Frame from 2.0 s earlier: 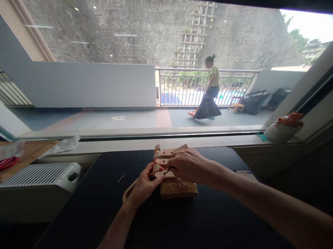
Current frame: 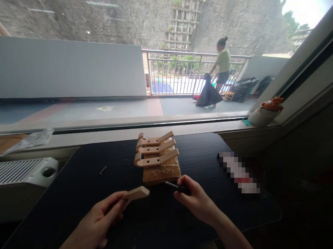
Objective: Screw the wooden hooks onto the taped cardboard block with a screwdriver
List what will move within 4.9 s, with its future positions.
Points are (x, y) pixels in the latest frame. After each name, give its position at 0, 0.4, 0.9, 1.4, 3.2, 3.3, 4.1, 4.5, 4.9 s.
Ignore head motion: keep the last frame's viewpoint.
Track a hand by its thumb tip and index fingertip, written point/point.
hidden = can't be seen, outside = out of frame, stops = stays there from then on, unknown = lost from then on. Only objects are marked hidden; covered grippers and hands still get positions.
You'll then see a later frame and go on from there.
wooden hook: (127, 196) (153, 194) (158, 195) (161, 174) hidden (158, 171) (158, 174) (158, 177) (158, 170)
black-handled screwdriver: (180, 188) (179, 193) (188, 186) (191, 169) hidden (193, 171) (192, 176) (190, 178) (187, 168)
left hand: (127, 201)/(131, 194) (147, 188)/(153, 192) (141, 213)/(144, 197) (142, 180)/(139, 171) unknown
right hand: (177, 194)/(179, 189) (170, 196)/(168, 187) (181, 187)/(178, 184) (182, 169)/(181, 167) unknown

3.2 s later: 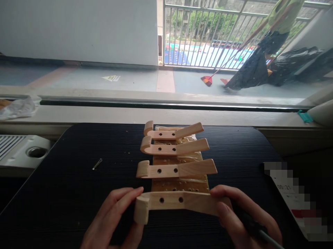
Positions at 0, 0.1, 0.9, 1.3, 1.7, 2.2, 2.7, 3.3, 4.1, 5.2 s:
wooden hook: hidden (176, 197) (174, 203) (176, 212) (175, 197) (175, 196) (175, 202) (172, 193) (174, 196) (179, 213)
black-handled screwdriver: hidden (251, 223) (252, 238) outside (239, 213) (232, 200) (240, 215) (218, 192) (220, 194) (219, 197)

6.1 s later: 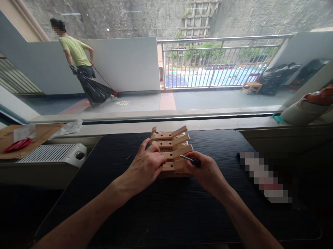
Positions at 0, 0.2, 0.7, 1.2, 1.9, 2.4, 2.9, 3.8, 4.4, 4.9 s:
black-handled screwdriver: (194, 161) (194, 162) (195, 163) (194, 163) (193, 164) (198, 169) (180, 169) (174, 167) (175, 165) (172, 166)
left hand: (164, 164)/(165, 165) (162, 164)/(161, 167) (162, 164)/(164, 168) (162, 165)/(161, 170) (161, 167)/(162, 171) (160, 166)/(165, 165) (158, 167)/(168, 156) (158, 166)/(167, 154) (158, 167)/(164, 158) (159, 168)/(160, 167)
right hand: (188, 164)/(184, 160) (187, 164)/(185, 160) (187, 163)/(184, 160) (188, 164)/(185, 160) (187, 165)/(184, 160) (193, 172)/(193, 158) (187, 176)/(176, 168) (181, 171)/(172, 170) (180, 169)/(174, 170) (177, 170)/(178, 173)

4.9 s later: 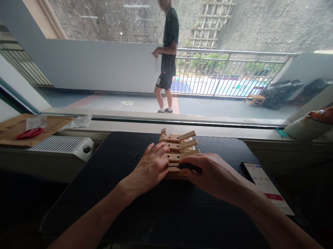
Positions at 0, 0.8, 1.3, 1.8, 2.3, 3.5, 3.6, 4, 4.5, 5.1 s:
black-handled screwdriver: (183, 166) (178, 162) (175, 160) (173, 159) (173, 159) (171, 159) (170, 159) (167, 158) stops
left hand: (168, 167)/(169, 167) (170, 166)/(169, 169) (167, 169)/(172, 164) (168, 168)/(170, 166) (167, 167)/(174, 158) (166, 167)/(166, 162) (166, 167)/(166, 162) (162, 170)/(160, 158) (158, 167)/(154, 154) (166, 169)/(166, 161)
right hand: (188, 170)/(189, 174) (182, 164)/(182, 169) (182, 161)/(184, 167) (179, 161)/(178, 166) (180, 160)/(178, 165) (177, 160)/(179, 165) (176, 161)/(178, 165) (173, 161)/(176, 164) (173, 162)/(177, 165) (171, 159)/(178, 163)

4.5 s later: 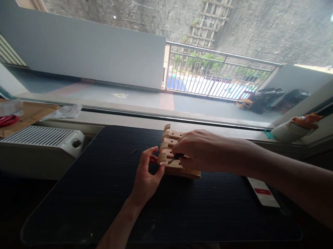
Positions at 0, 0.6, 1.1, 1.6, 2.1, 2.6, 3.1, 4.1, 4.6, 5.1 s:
black-handled screwdriver: (177, 156) (177, 154) (177, 154) (175, 155) (178, 150) (177, 148) (177, 147) (190, 164) (196, 167) (207, 177)
left hand: (163, 164)/(159, 151) (170, 166)/(170, 159) (171, 164)/(171, 158) (170, 165)/(170, 158) (171, 165)/(171, 159) stops
right hand: (184, 160)/(188, 163) (183, 157)/(188, 161) (183, 155)/(189, 159) (181, 155)/(184, 160) (186, 152)/(180, 153) (182, 153)/(179, 151) (176, 150)/(178, 150) (200, 172)/(198, 173) (205, 180)/(197, 166) (205, 179)/(201, 164)

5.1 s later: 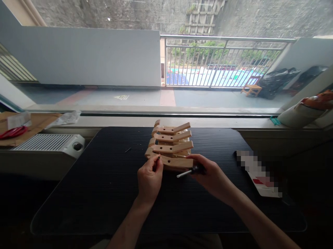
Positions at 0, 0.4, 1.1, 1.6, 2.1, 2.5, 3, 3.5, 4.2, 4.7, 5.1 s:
black-handled screwdriver: (194, 169) (195, 165) (170, 153) (162, 154) (159, 146) (157, 148) (154, 150) (154, 149) (154, 152) (155, 151) (156, 150)
right hand: (191, 172)/(188, 158) (190, 167)/(186, 155) (175, 154)/(173, 154) (165, 157)/(163, 159) (158, 150)/(160, 150) (161, 149)/(164, 151) (160, 150)/(162, 151) (159, 148)/(161, 153) (161, 147)/(162, 151) (164, 148)/(165, 152) (161, 148)/(163, 152)

